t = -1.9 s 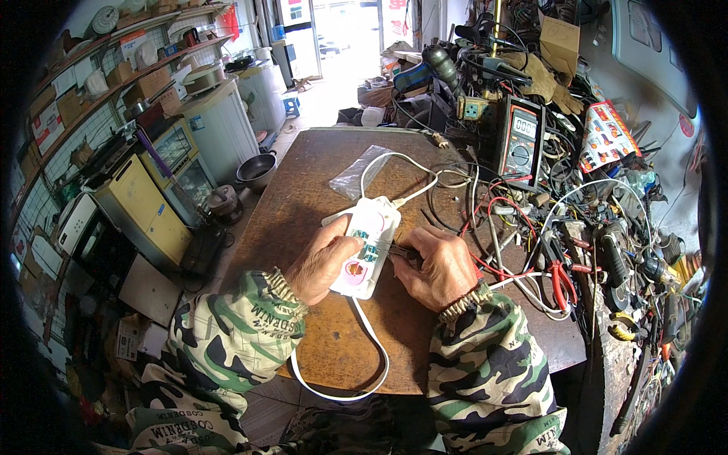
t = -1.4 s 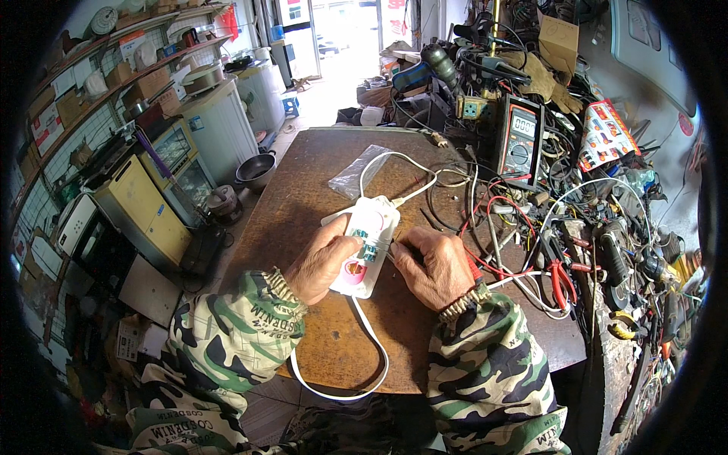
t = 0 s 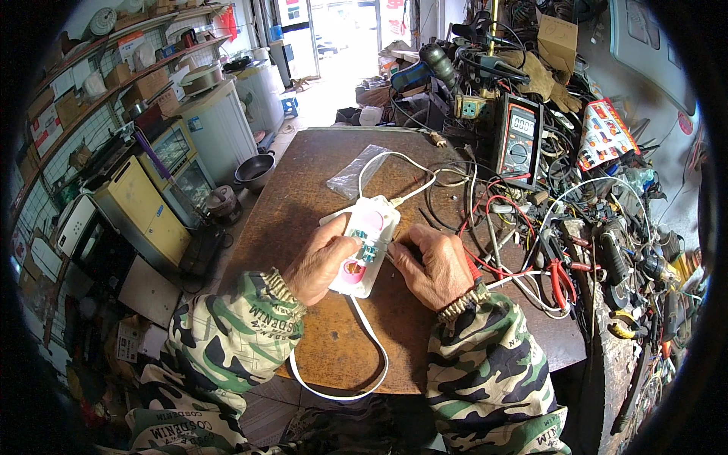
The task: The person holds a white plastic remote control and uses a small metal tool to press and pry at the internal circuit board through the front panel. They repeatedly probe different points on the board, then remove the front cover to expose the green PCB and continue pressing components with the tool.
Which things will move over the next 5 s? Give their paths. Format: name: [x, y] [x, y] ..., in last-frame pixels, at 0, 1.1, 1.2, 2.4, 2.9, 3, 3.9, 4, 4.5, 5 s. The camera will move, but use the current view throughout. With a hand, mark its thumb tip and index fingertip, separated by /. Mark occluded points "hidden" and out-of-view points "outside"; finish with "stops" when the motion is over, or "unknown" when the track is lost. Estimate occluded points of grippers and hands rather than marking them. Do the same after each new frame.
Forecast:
metal tweezers: [396, 251] [387, 251] [390, 251] [386, 255] [386, 255] [389, 255] [382, 260] stops
left hand: [359, 241]/[376, 221] [350, 242]/[366, 226] [352, 243]/[369, 226] [350, 248]/[366, 229] [353, 249]/[371, 231] stops
right hand: [394, 248]/[402, 248] [392, 258]/[390, 244] [393, 258]/[392, 245] [388, 262]/[390, 251] [389, 263]/[391, 252] [391, 261]/[393, 252] [387, 268]/[390, 260] [386, 267]/[393, 261] [386, 264]/[391, 256] [384, 262]/[389, 256]

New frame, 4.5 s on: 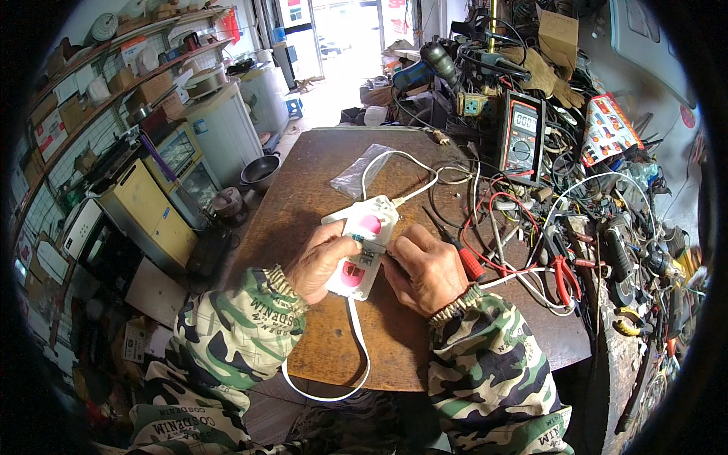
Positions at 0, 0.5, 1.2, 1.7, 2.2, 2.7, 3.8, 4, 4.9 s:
metal tweezers: [386, 254] [386, 253] [400, 250] [399, 232] [399, 236] [398, 237] [391, 248] [391, 251] [398, 235]
left hand: [356, 247]/[377, 229] [356, 247]/[377, 229] [354, 241]/[374, 227] [360, 251]/[378, 229] [373, 259]/[390, 232] [371, 258]/[390, 237] [370, 262]/[389, 234] [371, 262]/[390, 236] [366, 263]/[385, 231]
right hand: [390, 262]/[395, 253] [388, 260]/[393, 253] [401, 259]/[408, 250] [390, 244]/[402, 237] [381, 244]/[396, 232] [379, 248]/[392, 234] [382, 259]/[383, 243] [383, 261]/[382, 244] [383, 250]/[384, 250]

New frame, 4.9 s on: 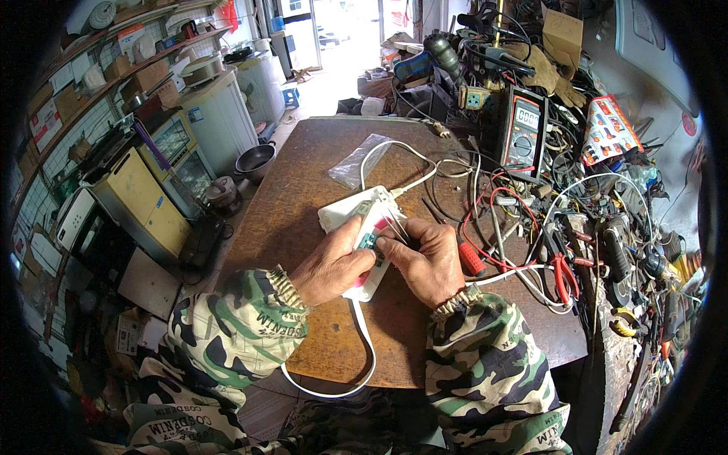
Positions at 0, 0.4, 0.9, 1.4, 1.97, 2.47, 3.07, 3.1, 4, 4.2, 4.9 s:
white and pink controller front cover: [371, 241] [372, 243] [369, 242] [365, 241] [352, 213] [390, 234] [373, 222] [370, 219] [362, 204] stops
metal tweezers: [399, 229] [403, 227] [399, 230] [414, 213] [393, 235] [452, 197] [431, 203] [428, 204] [391, 240] stops
left hand: [366, 256]/[385, 224] [364, 256]/[383, 225] [363, 254]/[385, 226] [359, 238]/[380, 217] [329, 197]/[366, 186] [352, 210]/[376, 211] [367, 223]/[379, 218] [362, 219]/[374, 213] [358, 211]/[364, 200] [359, 213]/[361, 204] [365, 216]/[365, 208]
right hand: [384, 243]/[384, 243] [385, 241]/[384, 241] [380, 242]/[380, 238] [396, 225]/[394, 226] [365, 252]/[375, 248] [421, 211]/[423, 208] [423, 215]/[425, 210] [423, 218]/[423, 213] [401, 242]/[400, 229] [401, 239]/[398, 230] [408, 238]/[404, 231]

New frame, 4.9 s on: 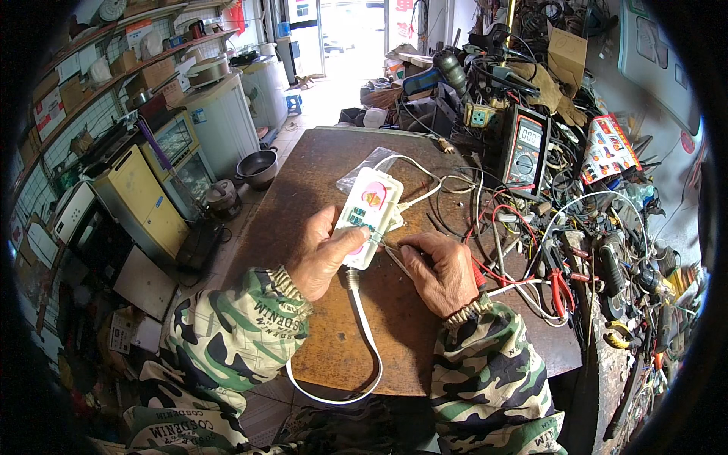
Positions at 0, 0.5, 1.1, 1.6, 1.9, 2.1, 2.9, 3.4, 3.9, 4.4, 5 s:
left hand: [367, 228]/[366, 220] [363, 237]/[366, 215] [361, 243]/[366, 216] [361, 246]/[370, 221] [361, 247]/[370, 222] [361, 248]/[369, 222] [362, 249]/[372, 224] [361, 251]/[374, 225] [363, 250]/[374, 224] [358, 239]/[367, 223] [363, 243]/[369, 222]
right hand: [408, 251]/[404, 243] [400, 253]/[400, 246] [390, 262]/[392, 248] [385, 262]/[390, 251] [386, 263]/[390, 252] [384, 264]/[389, 252] [383, 264]/[385, 254] [383, 266]/[384, 255] [384, 264]/[385, 253] [403, 256]/[404, 248] [409, 247]/[414, 240]

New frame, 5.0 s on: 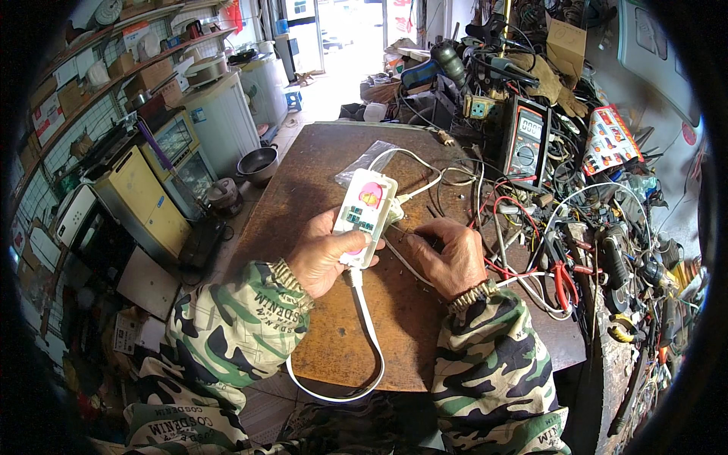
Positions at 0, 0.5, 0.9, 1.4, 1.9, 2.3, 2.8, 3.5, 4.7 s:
white and pink controller front cover: [363, 218] [375, 221] [381, 224] [383, 226] [381, 225] [381, 224] [383, 227] [383, 225] [384, 210]
metal tweezers: [406, 233] [417, 230] hidden hidden hidden hidden hidden hidden [429, 252]
left hand: [368, 236]/[374, 216] [379, 244]/[381, 219] [389, 253]/[387, 222] [390, 257]/[387, 223] [388, 254]/[386, 226] [388, 254]/[386, 225] [387, 254]/[387, 226] [389, 256]/[389, 226] [352, 227]/[369, 207]
right hand: [414, 240]/[420, 234] [409, 238]/[411, 229] [394, 247]/[396, 237] [396, 249]/[396, 237] [395, 249]/[396, 238] [394, 246]/[396, 239] [391, 244]/[395, 241] [393, 243]/[393, 240] [443, 204]/[421, 199]

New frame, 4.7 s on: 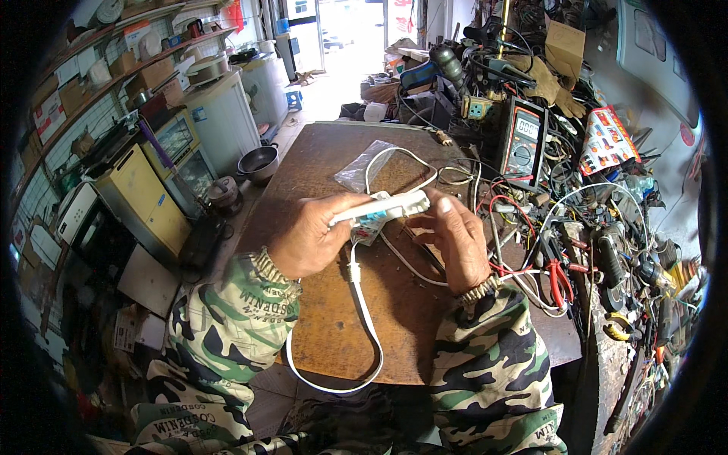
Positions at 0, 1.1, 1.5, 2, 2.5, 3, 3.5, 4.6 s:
white and pink controller front cover: [381, 208] [458, 189] [456, 193] [454, 195] [450, 198] [440, 215] [435, 220] hidden
corded white controller body with green circuit board: [367, 227] [370, 218] [369, 216] [367, 215] [363, 217] [368, 218] [376, 213] [392, 237]
left hand: [350, 224]/[366, 205] [369, 250]/[354, 204] [367, 243]/[352, 203] [361, 233]/[348, 195] [355, 235]/[345, 200] [356, 240]/[345, 187] [364, 236]/[363, 185] [362, 209]/[406, 234]
right hand: [438, 203]/[418, 197] [452, 202]/[446, 186] [447, 209]/[444, 191] [445, 209]/[442, 192] [436, 220]/[441, 190] [440, 240]/[459, 208] [412, 227]/[439, 188] [404, 238]/[409, 196]

